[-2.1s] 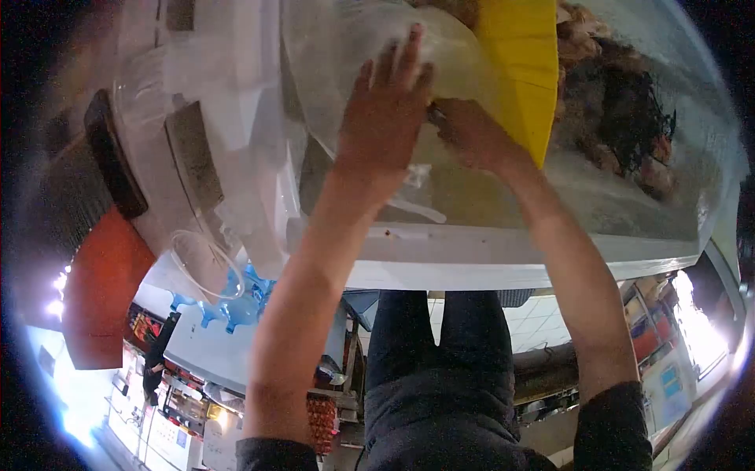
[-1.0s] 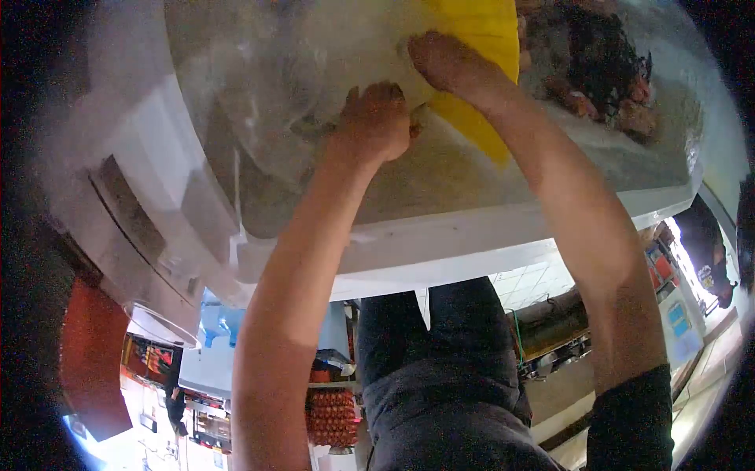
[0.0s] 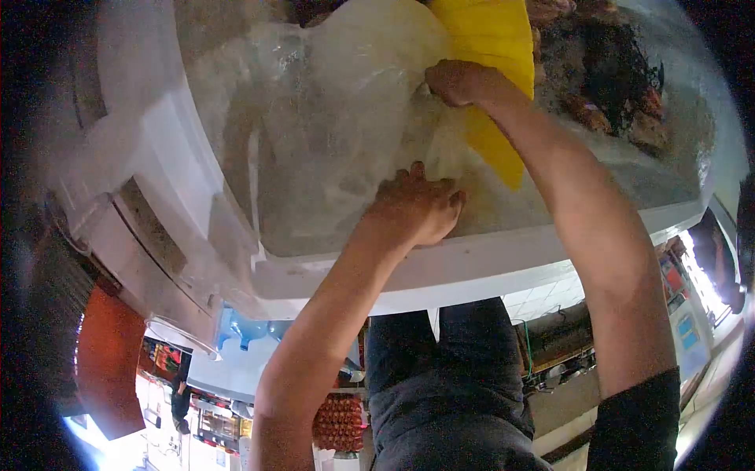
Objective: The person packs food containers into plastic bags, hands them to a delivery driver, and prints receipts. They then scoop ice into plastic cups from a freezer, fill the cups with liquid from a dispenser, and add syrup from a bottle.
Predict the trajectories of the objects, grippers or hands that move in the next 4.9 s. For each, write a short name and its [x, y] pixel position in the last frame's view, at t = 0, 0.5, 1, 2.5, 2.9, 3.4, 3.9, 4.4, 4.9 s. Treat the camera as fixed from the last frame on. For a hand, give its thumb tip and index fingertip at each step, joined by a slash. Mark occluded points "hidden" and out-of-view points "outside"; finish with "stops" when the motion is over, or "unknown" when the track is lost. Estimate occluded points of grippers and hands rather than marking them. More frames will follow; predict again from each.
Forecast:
metal ice scoop: [425, 91] [418, 120] [400, 131] [221, 351] [195, 405] [383, 154] [242, 397] hidden hidden
clear plastic cup: [186, 338] [186, 338] [186, 338] [214, 343] [201, 351] [200, 341] [190, 397] hidden outside
clear plastic cup: hidden hidden hidden [71, 173] [71, 173] [71, 173] [69, 175] hidden outside
translucent plastic bag of ice: [360, 106] [362, 109] [366, 109] [227, 221] stops
left hand: [444, 195]/[440, 189] [463, 203]/[441, 185] [441, 211]/[424, 181] [269, 312]/[151, 320] [247, 327]/[145, 315] [247, 328]/[156, 322] [234, 396]/[137, 355] unknown
right hand: [442, 88]/[441, 82] [433, 110]/[433, 104] [421, 113]/[411, 112] [254, 405]/[229, 398] outside [469, 168]/[455, 132] unknown

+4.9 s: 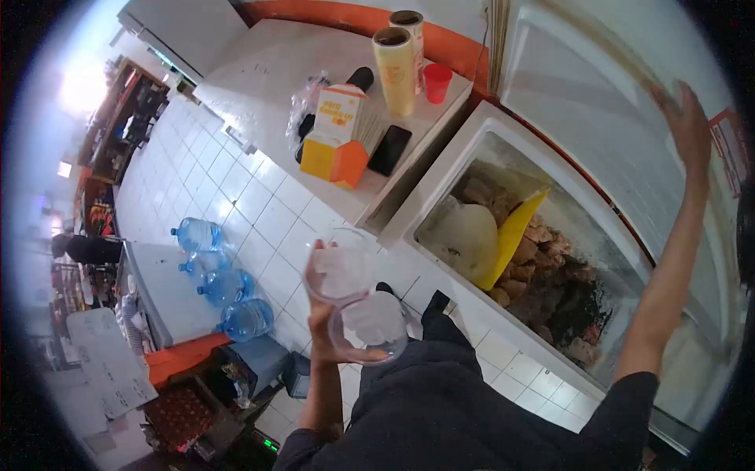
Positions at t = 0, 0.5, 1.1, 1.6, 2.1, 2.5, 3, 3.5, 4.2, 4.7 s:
clear plastic cup: [368, 329] [239, 322] [175, 256] [119, 188] [121, 142] [125, 116] [119, 119] [124, 90] [133, 73] [138, 65]
clear plastic cup: [342, 267] [208, 274] [174, 216] [132, 147] [138, 98] [138, 90] [123, 93] [141, 64] [158, 41] [155, 42]
white chest freezer lid: [631, 159] [510, 239] [176, 228] hidden hidden hidden hidden hidden hidden hidden
left hand: [392, 367]/[380, 304] [258, 340]/[231, 290] [181, 277]/[178, 234] [126, 185]/[122, 179] [124, 138]/[119, 138] [126, 112]/[124, 113] [122, 115]/[117, 120] [125, 88]/[122, 90] [134, 73]/[134, 72] [138, 66]/[139, 62]
right hand: [659, 90]/[682, 80] [496, 297]/[516, 268] [171, 235]/[178, 188] [130, 152]/[134, 142] [136, 105]/[140, 93] [134, 94]/[140, 87] [121, 98]/[123, 93] [139, 66]/[144, 60] [157, 42]/[160, 38] [155, 41]/[157, 39]

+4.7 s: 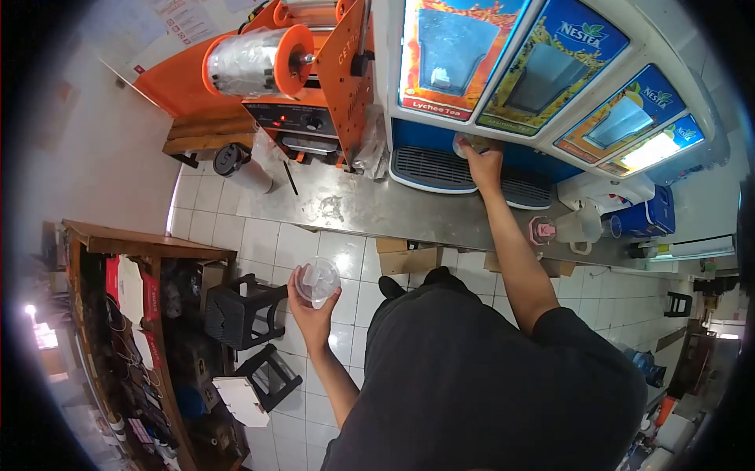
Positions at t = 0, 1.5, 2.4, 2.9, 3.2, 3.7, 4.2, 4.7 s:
clear plastic cup: [316, 281] [288, 328] [288, 328] [290, 323] [293, 321] [304, 315] [315, 298] [460, 164]
clear plastic cup: [473, 144] [476, 139] [475, 142] [476, 139] [477, 139] [479, 142] [483, 145] [502, 213]
left hand: [339, 288]/[299, 264] [310, 331]/[270, 314] [309, 332]/[269, 316] [311, 326]/[271, 309] [312, 325]/[273, 308] [325, 320]/[285, 300] [339, 306]/[297, 280] [479, 182]/[449, 145]
right hand: [458, 134]/[477, 125] [465, 134]/[483, 115] [463, 135]/[482, 116] [465, 133]/[482, 115] [464, 135]/[483, 116] [463, 139]/[483, 118] [467, 149]/[489, 131] [490, 219]/[514, 201]

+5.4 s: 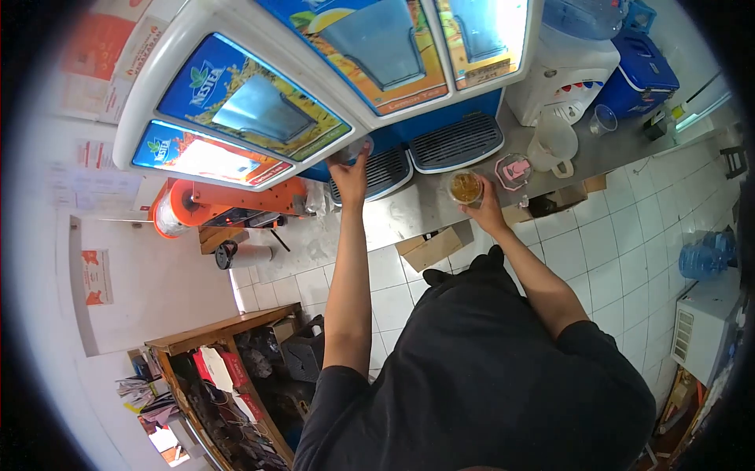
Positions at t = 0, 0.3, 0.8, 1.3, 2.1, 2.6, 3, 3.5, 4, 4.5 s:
right hand: [461, 202]/[478, 172] [494, 236]/[495, 211] [562, 267]/[567, 263] [569, 260]/[571, 256] [574, 259]/[575, 256] [566, 256]/[566, 251] [565, 261]/[566, 257] [561, 271]/[563, 266] [558, 280]/[560, 275] [561, 278]/[561, 276]

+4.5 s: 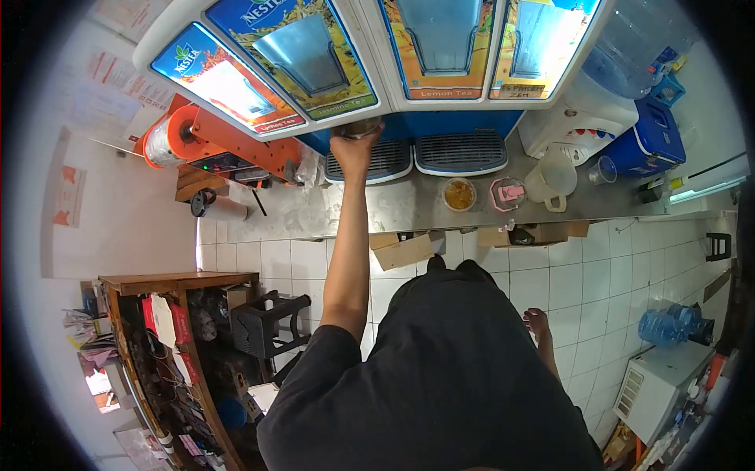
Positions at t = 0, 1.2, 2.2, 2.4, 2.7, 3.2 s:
clear plastic cup: [357, 128] [400, 200] [474, 191] stops
syrup bottle with yellow neck: [658, 190] hidden [663, 191] [681, 194] [702, 195] [702, 188]
left hand: [382, 121]/[354, 111] [421, 201]/[396, 183] [522, 218]/[501, 201] [631, 184]/[625, 156] [724, 187]/[730, 167] [712, 172]/[705, 153]
right hand: [526, 308]/[525, 306] [540, 306]/[543, 303] [652, 194]/[661, 188] [672, 199]/[673, 189] [692, 209]/[692, 185] [677, 210]/[679, 184]

